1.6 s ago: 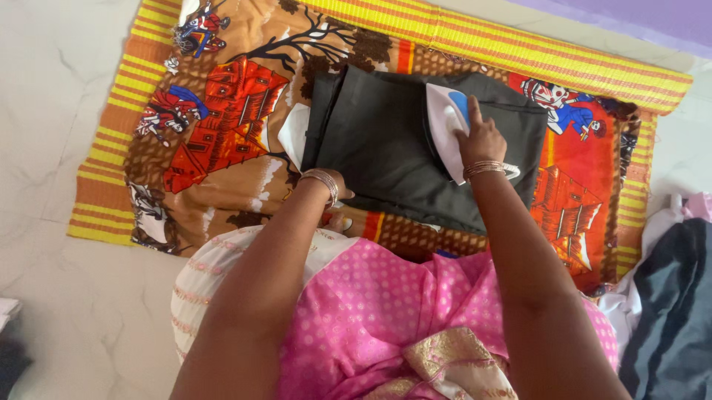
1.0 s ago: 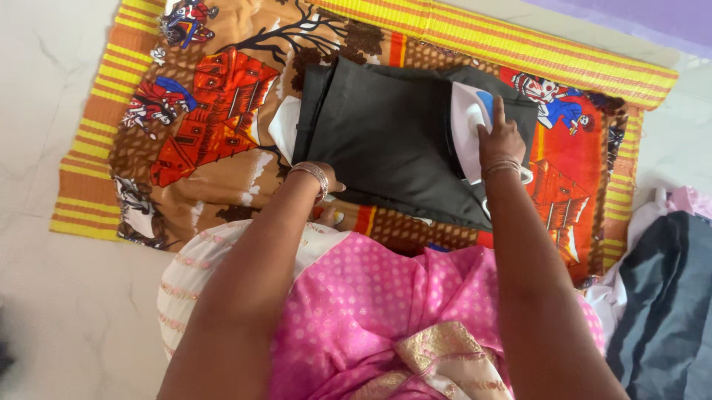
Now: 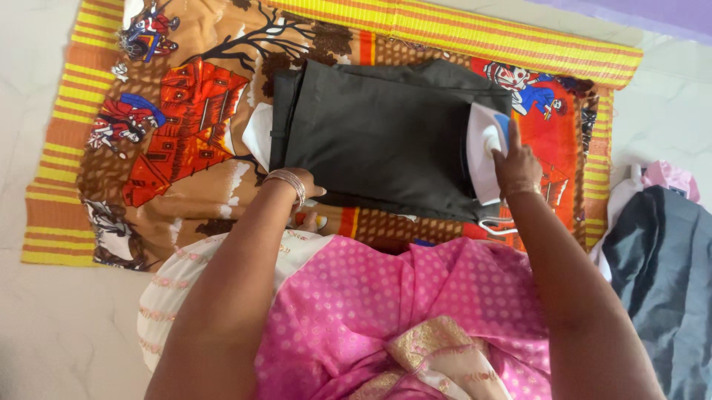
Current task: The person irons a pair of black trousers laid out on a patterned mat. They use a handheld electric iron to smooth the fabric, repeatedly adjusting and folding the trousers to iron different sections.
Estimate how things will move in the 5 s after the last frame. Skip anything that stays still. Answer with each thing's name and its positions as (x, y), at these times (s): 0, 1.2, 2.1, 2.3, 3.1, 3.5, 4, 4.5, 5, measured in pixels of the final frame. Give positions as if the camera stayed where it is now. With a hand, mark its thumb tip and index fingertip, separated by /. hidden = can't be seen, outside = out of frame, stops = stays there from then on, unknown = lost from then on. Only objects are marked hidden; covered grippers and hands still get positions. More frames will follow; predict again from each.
white and blue electric iron: (487, 148) (485, 202) (497, 144) (465, 181) (505, 156) (403, 190) (511, 143) (389, 179) (503, 128)
right hand: (493, 152)/(516, 118) (493, 212)/(508, 178) (503, 148)/(528, 115) (473, 187)/(485, 153) (508, 161)/(535, 127) (417, 209)/(419, 164) (514, 155)/(535, 120) (412, 190)/(404, 159) (504, 138)/(526, 104)

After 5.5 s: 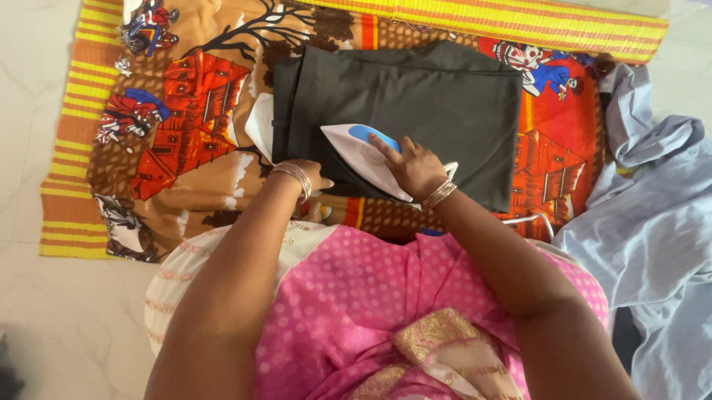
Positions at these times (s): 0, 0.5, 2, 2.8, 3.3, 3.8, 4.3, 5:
white and blue electric iron: (366, 156) (372, 122) (492, 135) (526, 166) (568, 164) (594, 164) (599, 159) (481, 133)
black trousers: (397, 122) (397, 122) (397, 122) (397, 127) (394, 129) (392, 131) (380, 128) (380, 128)
left hand: (331, 184)/(310, 186) (331, 180)/(312, 179) (331, 178)/(310, 178) (312, 157)/(286, 131) (302, 147)/(277, 141) (417, 147)/(408, 124) (435, 180)/(429, 156) (403, 198)/(391, 166)
right hand: (391, 161)/(376, 129) (385, 134)/(380, 94) (497, 145)/(517, 108) (531, 172)/(567, 140) (576, 174)/(626, 149) (603, 176)/(659, 152) (601, 170)/(660, 142) (482, 149)/(499, 110)

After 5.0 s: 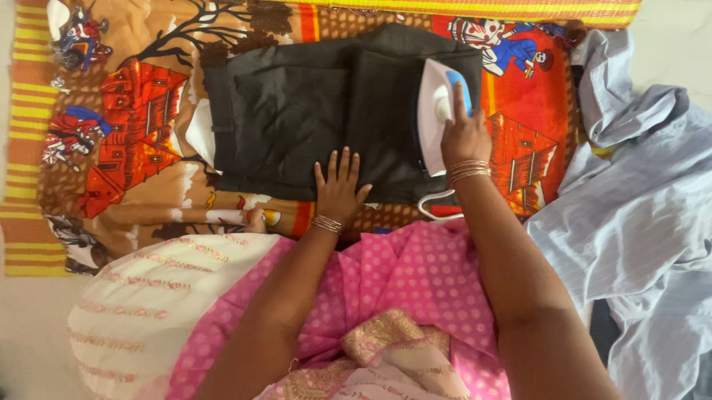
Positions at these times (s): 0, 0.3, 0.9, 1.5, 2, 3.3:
white and blue electric iron: (441, 111) (447, 112) (398, 98) (376, 117) (425, 144) (583, 107)
left hand: (370, 185)/(355, 153) (371, 191)/(355, 157) (361, 192)/(350, 155) stops
right hand: (444, 128)/(456, 84) (441, 139)/(479, 89) (411, 117)/(415, 78) (395, 136)/(392, 99) (438, 163)/(448, 125) (547, 140)/(574, 124)

